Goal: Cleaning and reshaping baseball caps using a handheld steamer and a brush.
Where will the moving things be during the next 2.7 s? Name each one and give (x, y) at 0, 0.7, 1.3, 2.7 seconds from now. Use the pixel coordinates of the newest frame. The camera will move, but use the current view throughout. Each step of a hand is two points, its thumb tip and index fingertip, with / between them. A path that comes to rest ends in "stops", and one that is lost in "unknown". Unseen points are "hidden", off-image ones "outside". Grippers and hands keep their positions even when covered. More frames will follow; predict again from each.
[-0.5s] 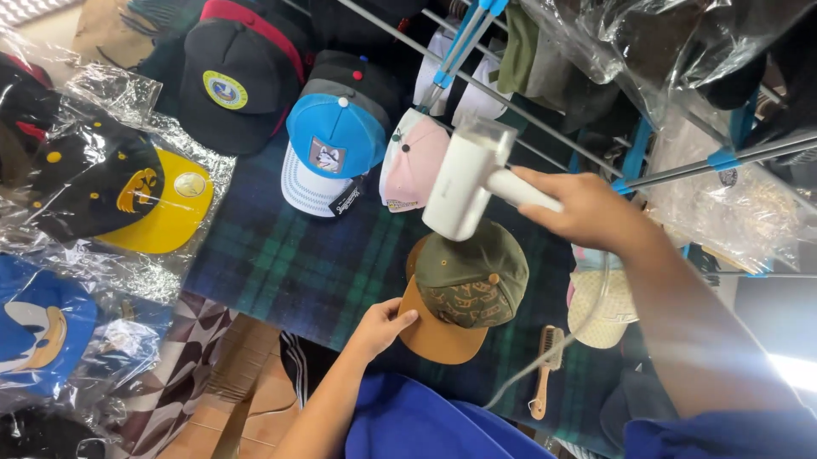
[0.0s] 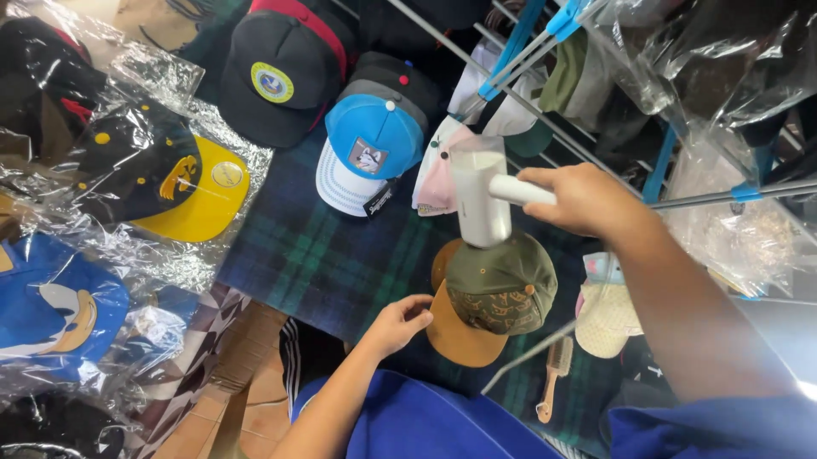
white handheld steamer: (485, 194) (530, 188) (424, 236) (620, 320)
left hand: (433, 318)/(432, 303) (436, 304)/(435, 285) (432, 304)/(430, 287) (541, 287)/(549, 273)
right hand: (532, 213)/(523, 181) (581, 226)/(578, 187) (498, 268)/(459, 236) (604, 399)/(630, 352)

